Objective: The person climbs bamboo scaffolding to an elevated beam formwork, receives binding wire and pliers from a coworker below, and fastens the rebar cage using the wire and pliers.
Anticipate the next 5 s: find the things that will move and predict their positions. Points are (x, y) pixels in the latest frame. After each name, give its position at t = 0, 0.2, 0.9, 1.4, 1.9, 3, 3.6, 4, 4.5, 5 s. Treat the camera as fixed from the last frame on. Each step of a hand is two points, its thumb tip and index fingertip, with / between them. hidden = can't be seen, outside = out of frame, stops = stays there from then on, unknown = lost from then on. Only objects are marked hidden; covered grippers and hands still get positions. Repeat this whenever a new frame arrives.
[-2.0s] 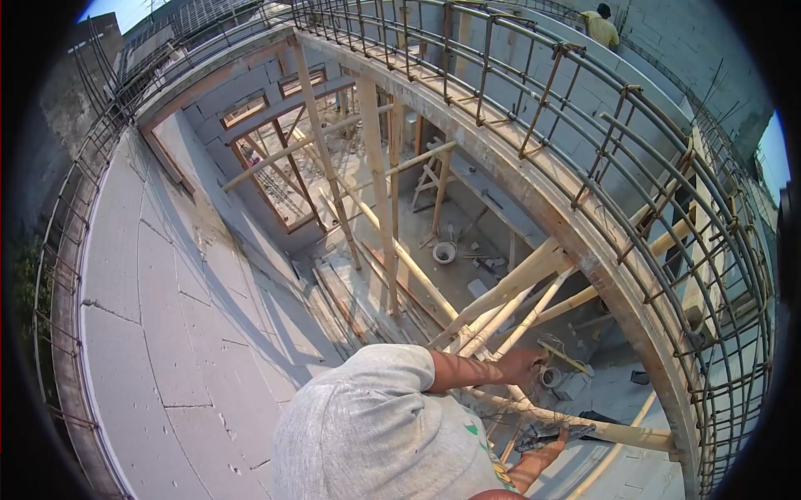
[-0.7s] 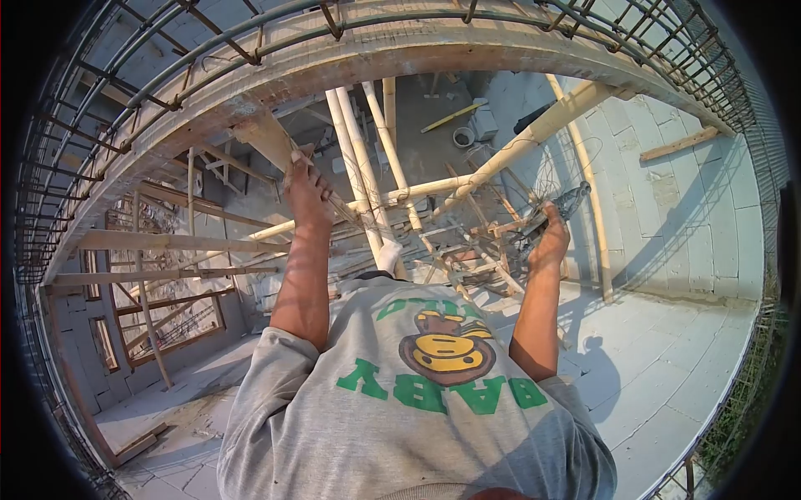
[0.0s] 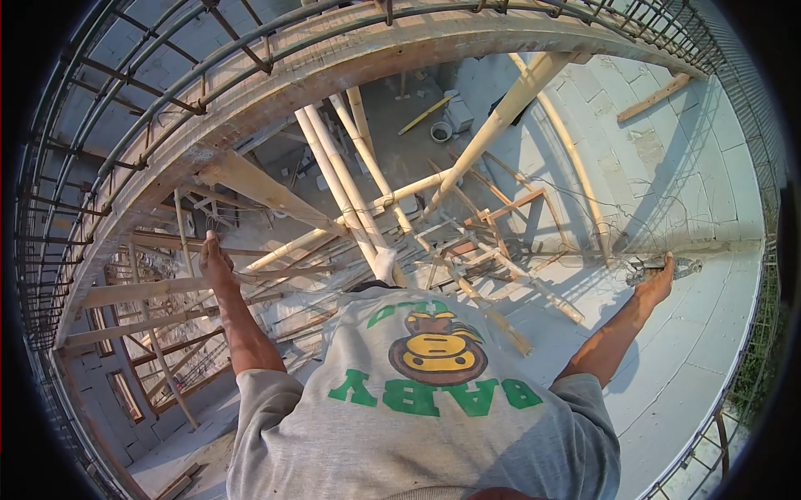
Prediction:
metal pliers: (663, 267) (675, 283) (751, 333) hidden hidden hidden hidden hidden hidden hidden
tangled bundle of binding wire: (616, 235) (658, 241) (718, 311) hidden hidden hidden hidden hidden hidden hidden
thin strand of binding wire: (210, 225) (243, 223) (247, 220) (234, 225) hidden hidden hidden hidden hidden hidden
left hand: (209, 234)/(221, 237) (241, 232)/(253, 240) (247, 228)/(247, 237) (233, 231)/(238, 238) (280, 268)/(278, 275) (289, 294)/(296, 300) (281, 288)/(290, 296) (283, 290)/(291, 298) (291, 277)/(297, 285) (341, 246)/(338, 247)
right hand: (667, 252)/(660, 251) (681, 268)/(676, 267) (769, 329)/(762, 332) unknown

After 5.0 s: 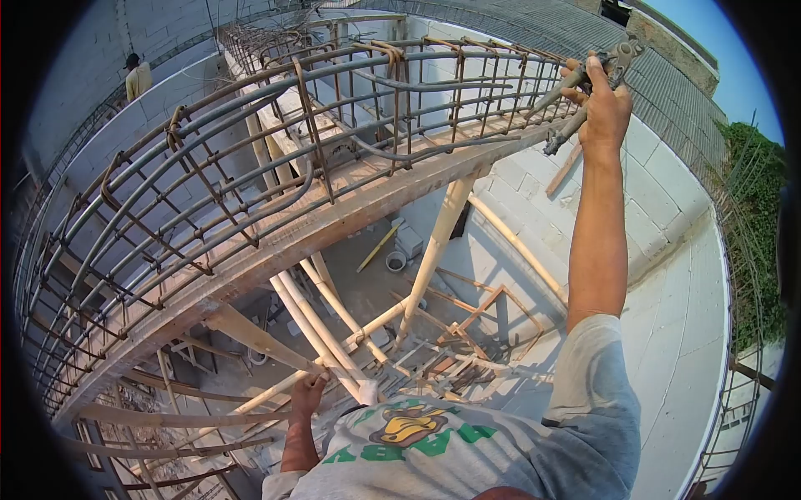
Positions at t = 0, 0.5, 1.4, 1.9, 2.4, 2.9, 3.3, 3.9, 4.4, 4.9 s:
metal pliers: (595, 85) (499, 25) (517, 115) stops
thin strand of binding wire: hidden hidden (332, 331) (335, 300) (343, 292) (370, 260) (394, 274) (425, 292) (426, 293) (371, 330)
left hand: (325, 378)/(323, 380) (328, 382)/(329, 383) (321, 327)/(330, 334) (307, 305)/(321, 307) (322, 293)/(335, 296) (334, 313)/(340, 327) (341, 327)/(341, 333) (347, 345)/(337, 339) (358, 331)/(362, 342) (355, 323)/(349, 329)
right hand: (588, 62)/(581, 61) (485, 20)/(501, 23) (384, 302)/(393, 263) (382, 320)/(387, 317) (368, 318)/(364, 314) (423, 246)/(428, 241) (465, 237)/(475, 236) (498, 278)/(511, 279) (501, 302)/(511, 296) (381, 335)/(385, 326)

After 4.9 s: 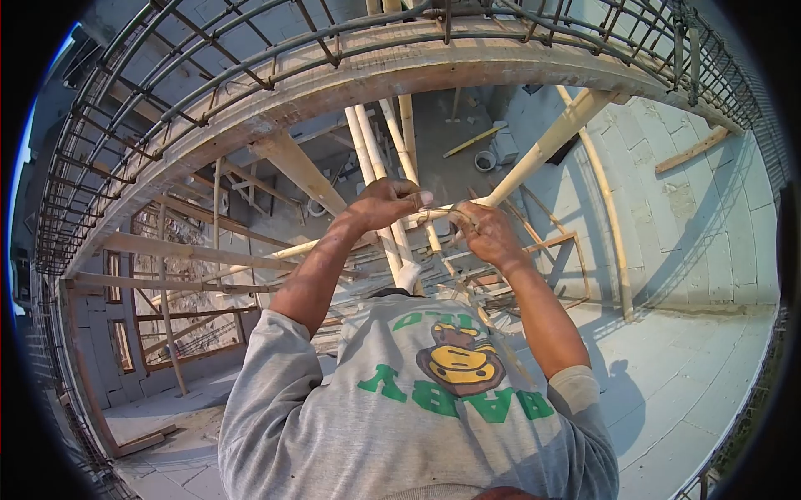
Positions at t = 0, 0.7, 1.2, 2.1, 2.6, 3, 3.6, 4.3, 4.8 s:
thin strand of binding wire: (441, 209) (425, 196) (432, 194) (422, 189) (465, 188) (451, 173) (428, 173) (429, 204) (462, 211)
left hand: (426, 193)/(416, 198) (410, 184)/(416, 173) (422, 185)/(420, 187) (412, 185)/(411, 190) (453, 179)/(449, 159) (450, 186)/(421, 153) (415, 145)/(432, 142) (388, 151)/(414, 165) (433, 165)/(440, 180)
right hand: (449, 218)/(457, 210) (432, 200)/(430, 213) (434, 193)/(437, 205) (433, 187)/(436, 185) (459, 138)/(451, 147) (448, 132)/(437, 138) (440, 173)/(430, 178) (451, 219)/(444, 233) (465, 220)/(469, 225)

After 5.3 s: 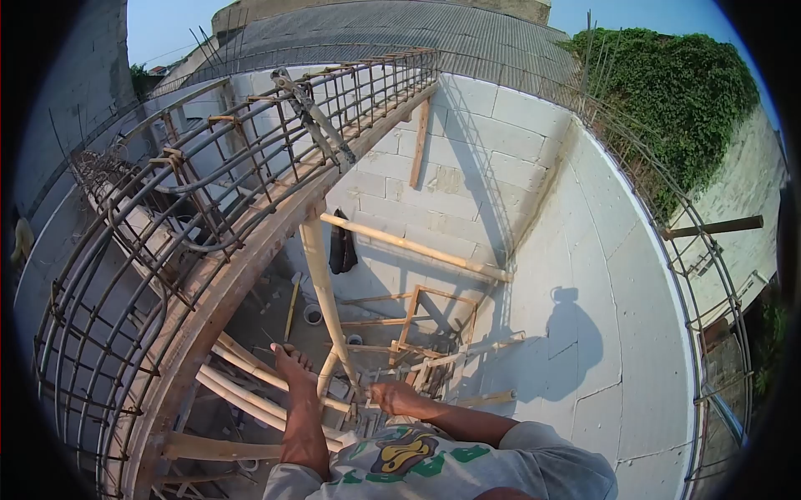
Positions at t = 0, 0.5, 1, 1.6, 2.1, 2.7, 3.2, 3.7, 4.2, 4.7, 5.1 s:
thin strand of binding wire: (335, 375) (324, 357) (345, 381) (365, 400) (343, 351) (341, 347) (321, 352) (330, 351) (337, 330) (331, 364) (325, 369)
left hand: (272, 344)/(290, 349) (238, 345)/(254, 346) (194, 355)/(200, 348) (159, 364)/(165, 357) (275, 354)/(289, 354) (337, 351)/(346, 351) (313, 355)/(326, 356) (323, 365)/(335, 367) (323, 361)/(340, 368) (333, 371)/(338, 374) (324, 387)/(326, 395)
right hand: (374, 394)/(370, 389) (408, 366)/(404, 360) (379, 370)/(384, 375) (394, 394)/(391, 399) (354, 335)/(350, 345) (339, 323)/(331, 332) (326, 343)/(320, 341) (332, 335)/(333, 329) (345, 302)/(347, 299) (332, 354)/(326, 348) (337, 351)/(335, 345)

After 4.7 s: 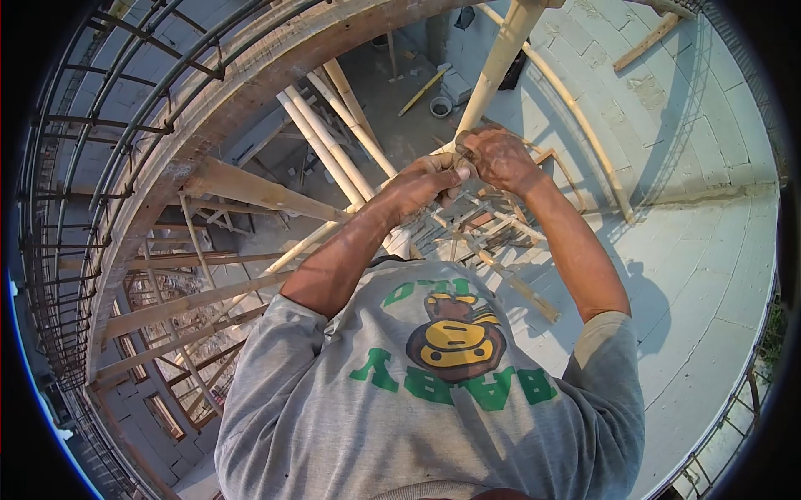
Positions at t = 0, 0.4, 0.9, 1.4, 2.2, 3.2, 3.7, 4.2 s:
thin strand of binding wire: (467, 162) (454, 163) (417, 227) (418, 230) (405, 226) (336, 253) (184, 129) (152, 133)
left hand: (466, 173)/(468, 180) (443, 184)/(434, 193) (399, 205)/(387, 204) (399, 240)/(384, 230) (363, 246)/(344, 246) (327, 270)/(316, 256) (121, 163)/(101, 161) (116, 145)/(108, 138)
right hand: (473, 153)/(471, 142) (478, 154)/(480, 145) (446, 248)/(450, 239) (438, 239)/(442, 233) (442, 211)/(442, 218) (354, 243)/(337, 241) (232, 147)/(223, 135) (181, 120)/(166, 111)

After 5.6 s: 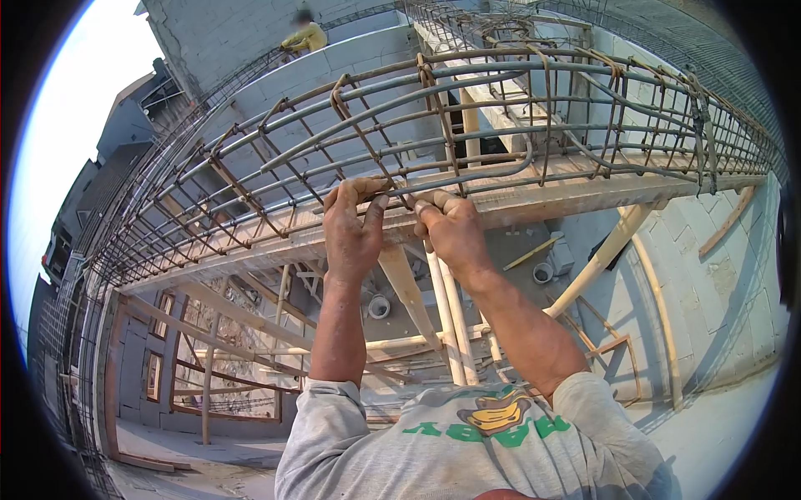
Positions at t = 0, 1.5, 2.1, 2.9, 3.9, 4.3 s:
metal pliers: (703, 137) (703, 137) (703, 137) (703, 137) (702, 76) (703, 38)
left hand: (384, 200)/(377, 188) (383, 207)/(398, 190) (396, 200)/(413, 218) (407, 198)/(394, 212) stops
right hand: (420, 207)/(414, 209) (413, 203)/(421, 213) (421, 201)/(417, 218) (505, 247)/(503, 238) (716, 88)/(725, 109) (709, 56)/(712, 69)

